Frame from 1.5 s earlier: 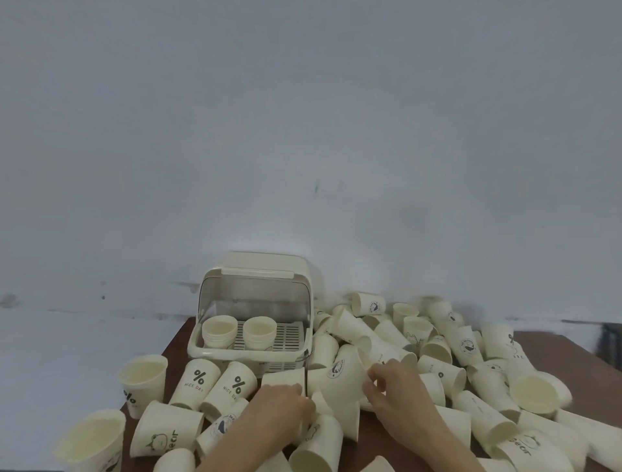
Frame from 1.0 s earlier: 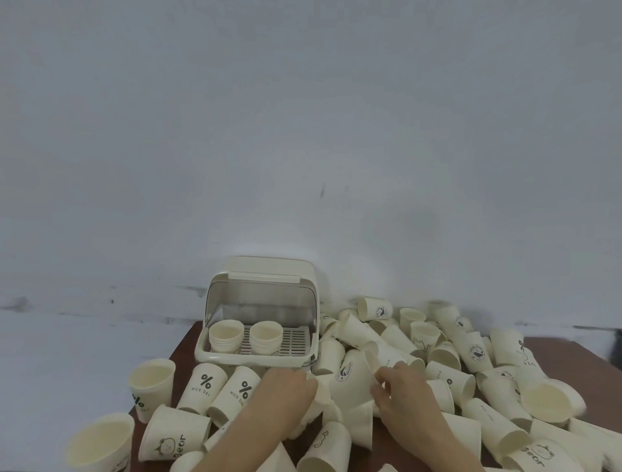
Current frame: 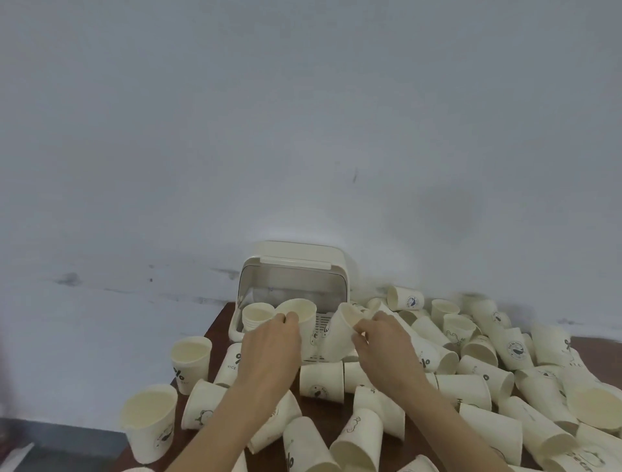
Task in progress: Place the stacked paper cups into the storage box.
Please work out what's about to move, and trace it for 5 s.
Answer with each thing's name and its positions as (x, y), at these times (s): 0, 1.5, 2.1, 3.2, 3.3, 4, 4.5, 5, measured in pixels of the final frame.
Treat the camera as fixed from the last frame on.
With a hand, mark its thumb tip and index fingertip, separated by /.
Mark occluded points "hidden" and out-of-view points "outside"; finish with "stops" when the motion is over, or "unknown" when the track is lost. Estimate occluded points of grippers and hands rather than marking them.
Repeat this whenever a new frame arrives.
white paper cup with round blue logo: (340, 333) (295, 317) stops
white paper cup: (299, 322) (261, 311) (256, 314) stops
white paper cup with black print: (595, 407) (595, 407) (595, 407) (595, 407) (595, 407) (595, 407) (595, 403) (581, 370)
left hand: (288, 325)/(295, 320) (241, 316)/(250, 313) (320, 317)/(319, 318) (435, 358)/(429, 354) (442, 362)/(435, 363) (505, 390)/(494, 378) (495, 391)/(490, 374) (480, 385)/(474, 370)
right hand: (356, 325)/(354, 331) (308, 330)/(304, 317) (391, 341)/(382, 331) (537, 399)/(520, 386) (545, 403)/(525, 390) outside outside outside/(614, 395)

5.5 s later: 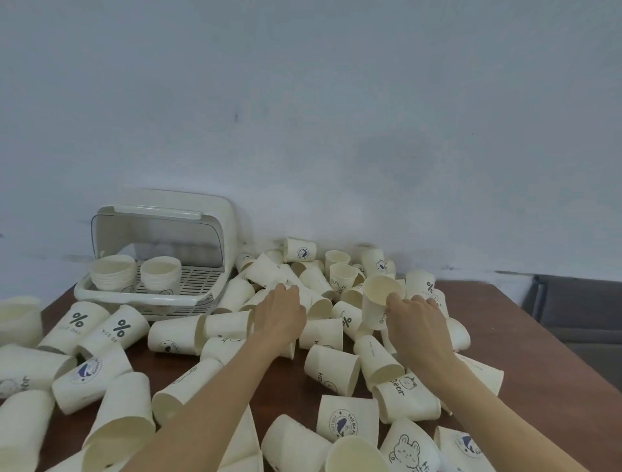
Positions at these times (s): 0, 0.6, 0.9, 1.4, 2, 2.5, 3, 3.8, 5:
white paper cup with black print: (379, 302) (391, 299) (380, 297) (377, 293) (309, 291) (251, 293) (180, 253) (158, 267) (156, 270)
white paper cup with black drawing: (343, 276) (343, 276) (343, 274) (329, 262) (255, 287) (193, 294) (118, 294) (83, 280) (110, 261)
left hand: (296, 300)/(295, 294) (335, 281)/(340, 271) (332, 281)/(333, 276) (322, 263)/(324, 264) (250, 282)/(248, 292) (175, 291)/(177, 300) (89, 287)/(95, 301) (55, 275)/(64, 291) (102, 269)/(107, 267)
right hand: (409, 330)/(399, 324) (412, 323)/(411, 319) (398, 320)/(397, 316) (395, 317)/(396, 310) (325, 290)/(326, 292) (262, 289)/(264, 291) (183, 246)/(187, 250) (168, 270)/(165, 270) (161, 280)/(156, 274)

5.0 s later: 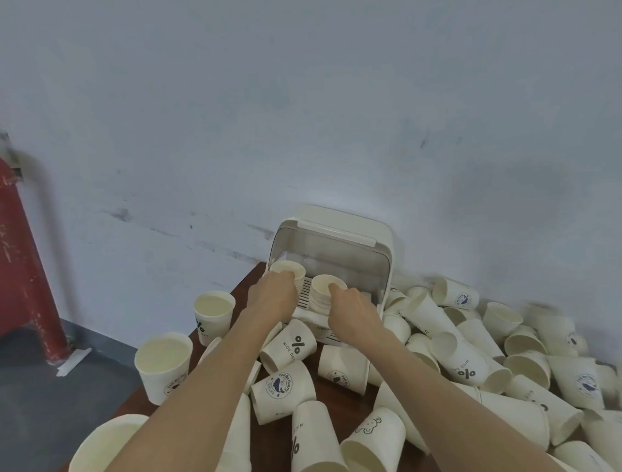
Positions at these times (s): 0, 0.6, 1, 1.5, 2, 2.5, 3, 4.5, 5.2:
white paper cup with blue whale logo: (577, 381) (577, 381) (577, 381) (577, 381) (577, 381) (577, 381) (577, 381) outside (614, 403)
left hand: (289, 283)/(289, 280) (330, 294)/(337, 290) (413, 332)/(413, 330) (500, 385)/(495, 366) (572, 436)/(560, 414) outside outside outside/(620, 383) (597, 392)/(586, 396)
right hand: (341, 307)/(335, 299) (401, 322)/(388, 318) (496, 367)/(484, 362) (606, 441)/(575, 412) outside outside outside outside outside

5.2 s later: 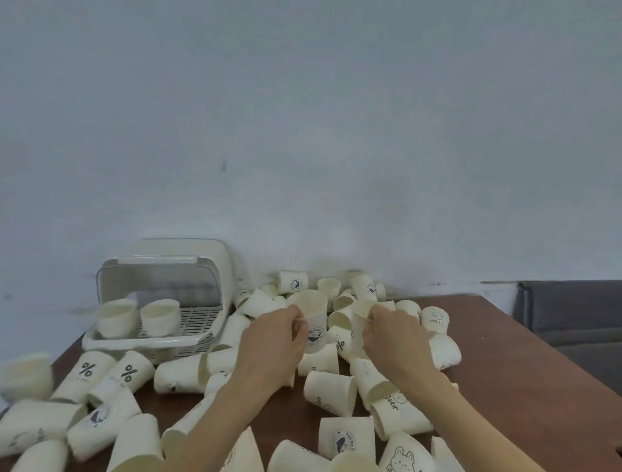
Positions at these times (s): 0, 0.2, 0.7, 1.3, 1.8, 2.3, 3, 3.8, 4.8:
white paper cup with small drawing: (363, 324) (316, 323) (212, 331) (149, 281) (155, 312) stops
white paper cup with blue whale logo: (310, 319) (265, 327) (159, 343) (108, 354) (98, 327) (99, 283) (117, 311) stops
left hand: (304, 316)/(305, 321) (259, 327)/(260, 333) (144, 342)/(144, 353) (83, 349)/(87, 364) (77, 331)/(82, 347) (75, 284)/(82, 295) (109, 308)/(108, 304) (194, 347)/(195, 339) (284, 368)/(283, 356)
right hand: (376, 322)/(376, 328) (329, 317)/(328, 321) (226, 320)/(226, 324) (162, 278)/(165, 283) (170, 310)/(169, 316) (164, 328)/(163, 318) (164, 329)/(159, 304) (254, 342)/(253, 322) (357, 359)/(354, 345)

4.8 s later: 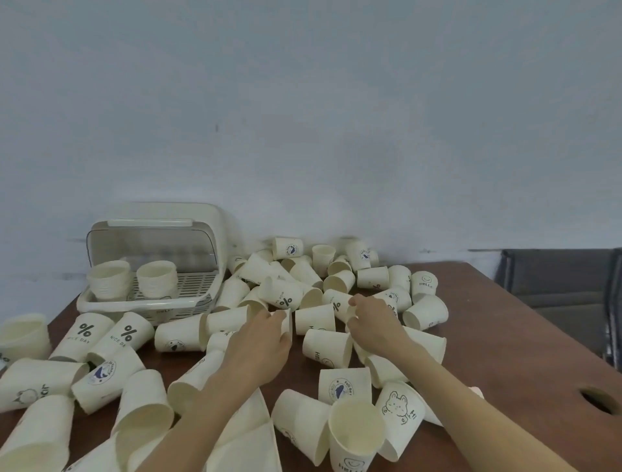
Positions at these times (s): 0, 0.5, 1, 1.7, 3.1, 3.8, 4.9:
white paper cup with percent sign: (381, 312) (381, 312) (381, 312) (380, 315) (260, 289) (169, 255) (148, 271)
plain-sided white paper cup: (315, 319) (315, 319) (315, 319) (320, 302) (201, 303) (102, 298) (79, 243)
left hand: (287, 325)/(285, 314) (311, 322)/(315, 309) (315, 315)/(332, 300) (307, 299)/(319, 285) (192, 298)/(189, 298) (85, 297)/(84, 300) (51, 237)/(54, 238)
right hand: (357, 316)/(352, 304) (388, 316)/(384, 308) (408, 316)/(404, 313) (382, 304)/(386, 304) (273, 276)/(267, 278) (178, 246)/(177, 247) (161, 270)/(159, 283)

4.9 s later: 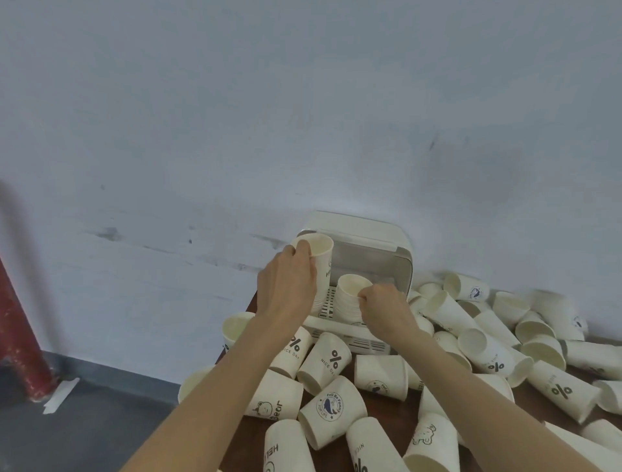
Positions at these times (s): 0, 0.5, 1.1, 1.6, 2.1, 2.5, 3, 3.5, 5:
plain-sided white paper cup: (317, 259) (317, 249) (314, 283) stops
left hand: (307, 252)/(302, 252) (306, 257)/(306, 251) (294, 287)/(305, 288) (340, 296)/(338, 283) (417, 361)/(412, 334) (461, 416)/(456, 370) outside/(512, 420) outside outside
right hand: (371, 298)/(371, 313) (370, 307)/(366, 306) (370, 311)/(364, 304) (392, 329)/(378, 311) (459, 391)/(445, 352) (528, 450)/(503, 398) outside/(553, 452) outside outside

